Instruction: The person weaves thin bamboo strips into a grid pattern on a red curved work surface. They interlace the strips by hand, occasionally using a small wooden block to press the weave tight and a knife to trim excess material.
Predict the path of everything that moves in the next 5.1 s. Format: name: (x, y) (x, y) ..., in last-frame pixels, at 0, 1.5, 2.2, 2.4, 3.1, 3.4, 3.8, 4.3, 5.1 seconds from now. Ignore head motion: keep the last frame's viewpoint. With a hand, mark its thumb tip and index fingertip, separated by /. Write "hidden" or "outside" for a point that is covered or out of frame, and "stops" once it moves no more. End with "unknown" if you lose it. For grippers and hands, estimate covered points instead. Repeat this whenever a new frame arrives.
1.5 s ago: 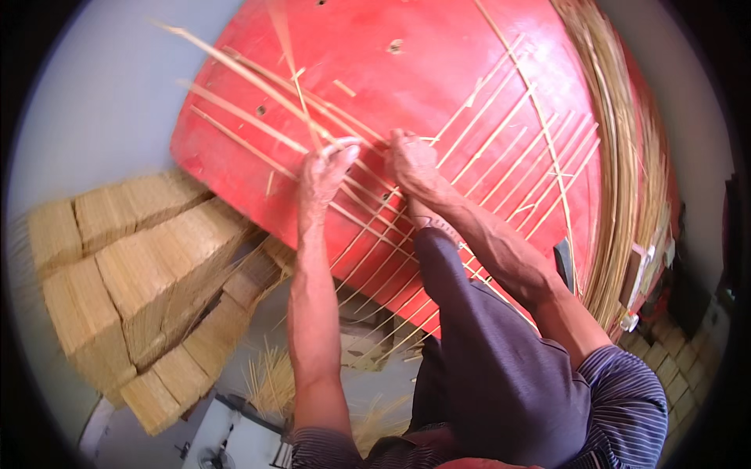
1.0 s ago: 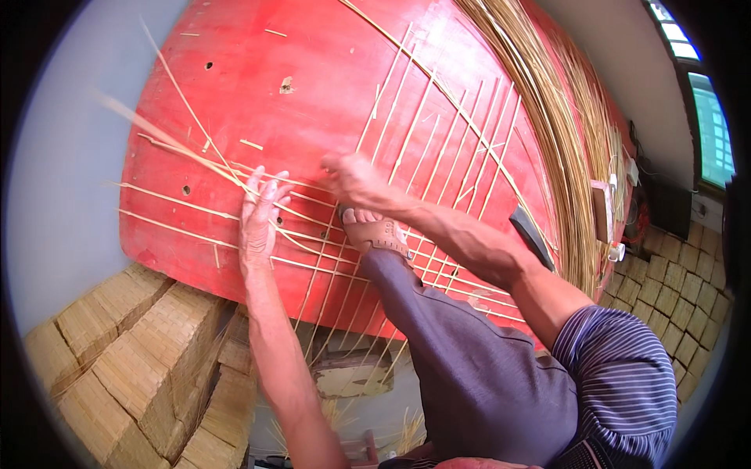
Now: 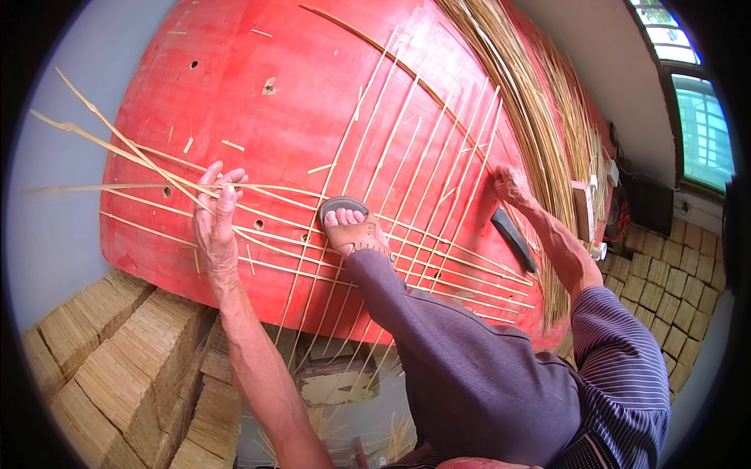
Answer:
long thin bamboo strip: (444, 106) (478, 114) (361, 132) (271, 152) (278, 187) (278, 189) (279, 189) (280, 191) (296, 221)
left hand: (226, 185)/(220, 163) (211, 189)/(214, 169) (206, 186)/(215, 157) (203, 195)/(207, 180) (232, 289)/(236, 280) (233, 296)/(237, 288) (232, 301)/(236, 293) (241, 300)/(248, 297) (283, 276)/(275, 271)
right hand: (498, 176)/(498, 176) (458, 53)/(453, 58) (271, 176)/(274, 172) (282, 153)/(294, 144) (319, 101)/(320, 90) (336, 63)/(346, 53) (338, 65)/(347, 55) (338, 60)/(345, 50) (315, 169)/(314, 162)

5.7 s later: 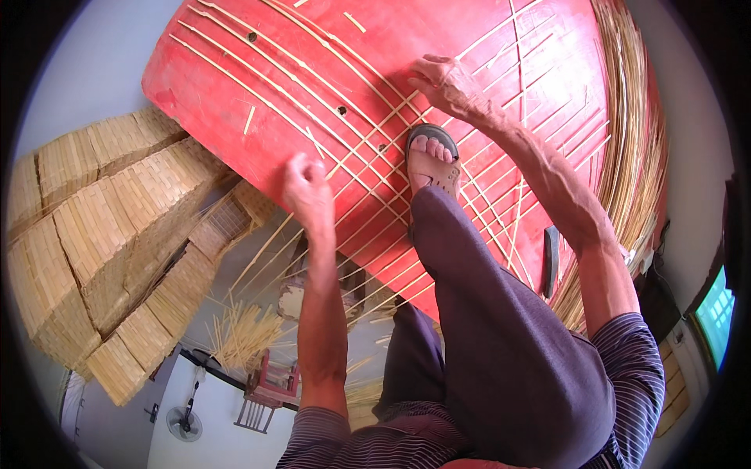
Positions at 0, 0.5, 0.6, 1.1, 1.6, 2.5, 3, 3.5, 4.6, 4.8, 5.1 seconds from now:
long thin bamboo strip: (375, 130) (393, 113) stops
long thin bamboo strip: (522, 106) (522, 106) (522, 106) (522, 106) (522, 106) (524, 132) (552, 165) (576, 105) (331, 47) (339, 68) (348, 73)
thin bamboo strip: (346, 170) (342, 164) (339, 166) (344, 167) (362, 156) (350, 143) (350, 143) (348, 149) (346, 153) stops
thin bamboo strip: (358, 156) (358, 156) (358, 156) (354, 155) (369, 146) (352, 149) (346, 162) (354, 146) stops
left hand: (314, 162)/(300, 154) (289, 120)/(287, 119) (285, 120)/(286, 118) (299, 91)/(304, 86) (298, 44)/(312, 17) (318, 30)/(315, 38) (327, 39)/(327, 37) (299, 27)/(316, 37) (255, 96)/(247, 97) (254, 129)/(247, 127) (256, 145)/(250, 142)
right hand: (412, 81)/(416, 76) (376, 91)/(380, 89) (372, 96)/(372, 96) (370, 91)/(370, 91) (471, 112)/(473, 106) (522, 161)/(529, 159) (553, 147)/(548, 153) (582, 63)/(579, 52) (407, 23)/(402, 22) (407, 29)/(402, 25) (420, 31)/(419, 25)

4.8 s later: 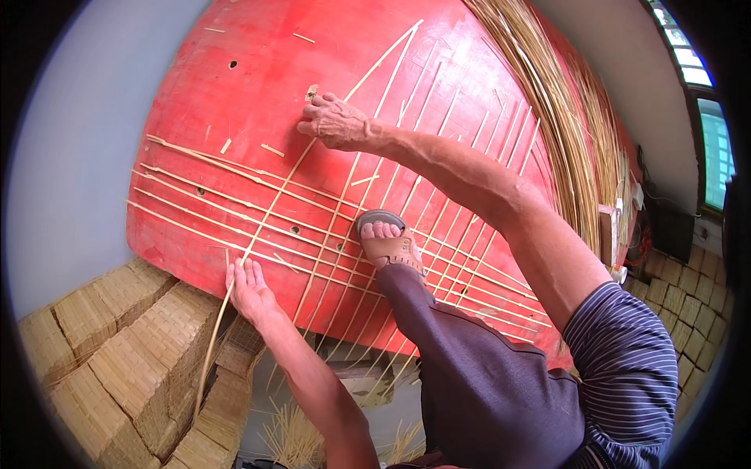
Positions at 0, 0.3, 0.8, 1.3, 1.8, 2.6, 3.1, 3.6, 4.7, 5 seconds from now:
long thin bamboo strip: (279, 192) (288, 193) (289, 195) (279, 217) (302, 227) (304, 228) (305, 222) stops
thin bamboo strip: (323, 231) (323, 231) (323, 231) (323, 231) (323, 231) (323, 231) (323, 231) (323, 231) (303, 207) (284, 212)
thin bamboo strip: (331, 211) (331, 211) (331, 211) (331, 211) (331, 211) (331, 211) (317, 203) (316, 202) (321, 196) (321, 196)
left hand: (235, 264)/(230, 263) (242, 276)/(237, 273) (245, 279)/(239, 277) (261, 276)/(256, 274) (293, 277)/(284, 269) (292, 275)/(283, 269) (256, 170)/(259, 175) (268, 158)/(269, 161) (280, 177)/(279, 174) (294, 186)/(302, 186)
right hand: (318, 132)/(313, 130) (330, 129)/(326, 123) (328, 132)/(326, 126) (318, 147)/(316, 142) (327, 172)/(328, 167) (333, 171)/(330, 165) (332, 189)/(343, 205) (329, 188)/(339, 204) (324, 199)/(333, 215) (325, 197)/(335, 214)

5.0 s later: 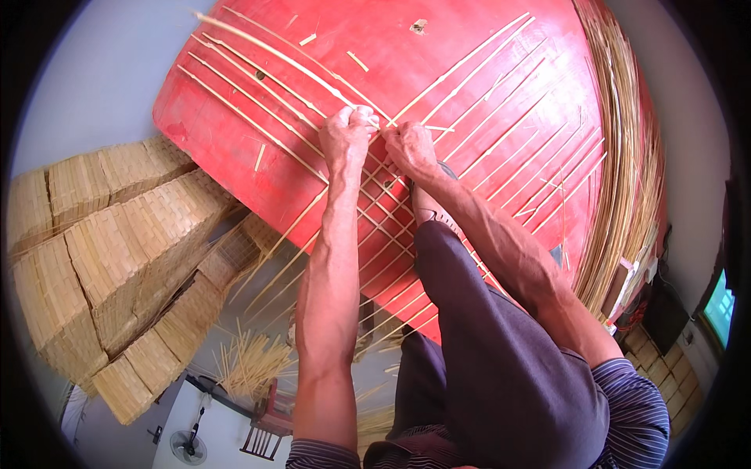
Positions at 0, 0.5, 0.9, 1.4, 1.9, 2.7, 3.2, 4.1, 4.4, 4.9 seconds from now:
thin bamboo strip: (364, 215) (364, 215) (364, 215) (364, 215) (364, 215) (364, 215) (364, 215) (364, 215) (318, 185) (312, 189)
thin bamboo strip: (371, 198) (371, 198) (371, 198) (371, 198) (371, 198) (371, 198) (371, 198) (317, 183) stops
thin bamboo strip: (378, 183) (354, 143) (354, 142) (346, 141) (344, 158) (331, 161) (347, 164) (328, 176) stops
thin bamboo strip: (364, 118) (366, 144) (366, 144) (366, 144) (366, 144) (352, 151) stops
left hand: (364, 106)/(369, 110) (300, 89)/(300, 104) (323, 100)/(319, 103) (350, 120)/(358, 126) (307, 114)/(300, 117) (338, 144)/(341, 152) (304, 131)/(304, 135) (314, 150)/(317, 154) (287, 137)/(284, 139) (312, 159)/(319, 165)
right hand: (387, 130)/(390, 152) (368, 148)/(369, 165) (372, 148)/(372, 164) (373, 146)/(373, 166) (358, 158)/(361, 175) (362, 157)/(362, 178) (358, 162)/(360, 183) (348, 169)/(350, 189) (339, 184)/(342, 201) (344, 199)/(345, 190)

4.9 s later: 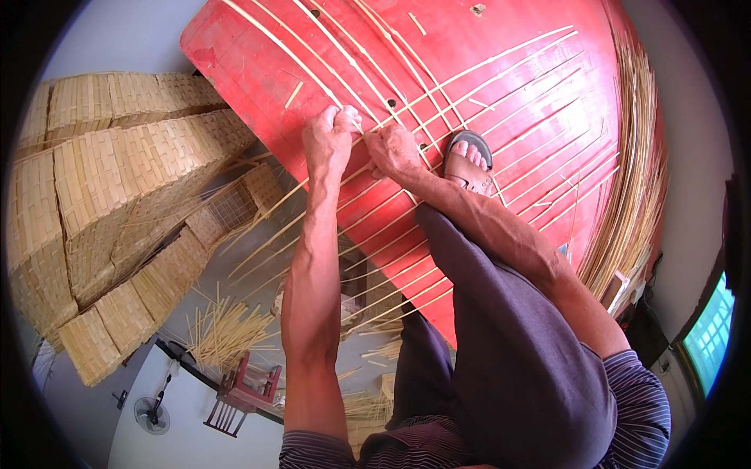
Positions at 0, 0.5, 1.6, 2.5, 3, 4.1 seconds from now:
long thin bamboo strip: (361, 170) (361, 170) (361, 170) (370, 165) stops
thin bamboo strip: (358, 127) (355, 134) (393, 183) stops
left hand: (351, 106)/(353, 116) (331, 114)/(318, 112) (352, 148)/(343, 156) (329, 199)/(314, 188) (370, 167)/(361, 176) (382, 188)/(377, 190)
right hand: (367, 159)/(369, 151) (375, 144)/(383, 144) (365, 135)/(367, 125) (382, 143)/(367, 123) (380, 142)/(366, 120) (396, 163)/(392, 152)

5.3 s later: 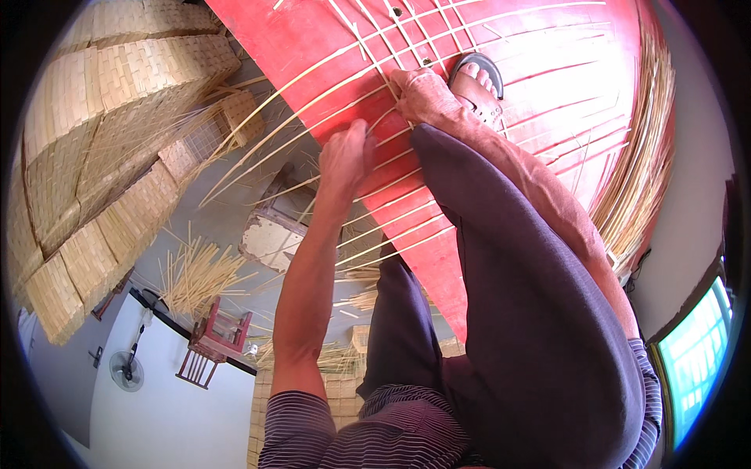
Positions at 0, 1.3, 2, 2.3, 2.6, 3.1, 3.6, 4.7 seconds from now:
long thin bamboo strip: (358, 45) (358, 45) (358, 45) (358, 45) (358, 45) (358, 45) (358, 45) (417, 20)
thin bamboo strip: (453, 34) (453, 34) (453, 34) (453, 34) (453, 34) (453, 34) (453, 34) (435, 27)
left hand: (371, 137)/(361, 137) (398, 149)/(388, 151) (385, 152)/(378, 144) (365, 187)/(361, 179) (387, 172)/(382, 167) (420, 162)/(414, 156) (411, 154)/(404, 155) (431, 14)/(417, 15)
right hand: (404, 96)/(401, 89) (420, 119)/(417, 109) (427, 130)/(429, 125) (430, 141)/(435, 131) (431, 138)/(435, 128) (417, 132)/(423, 130) (411, 141)/(413, 137) (451, 68)/(451, 69)

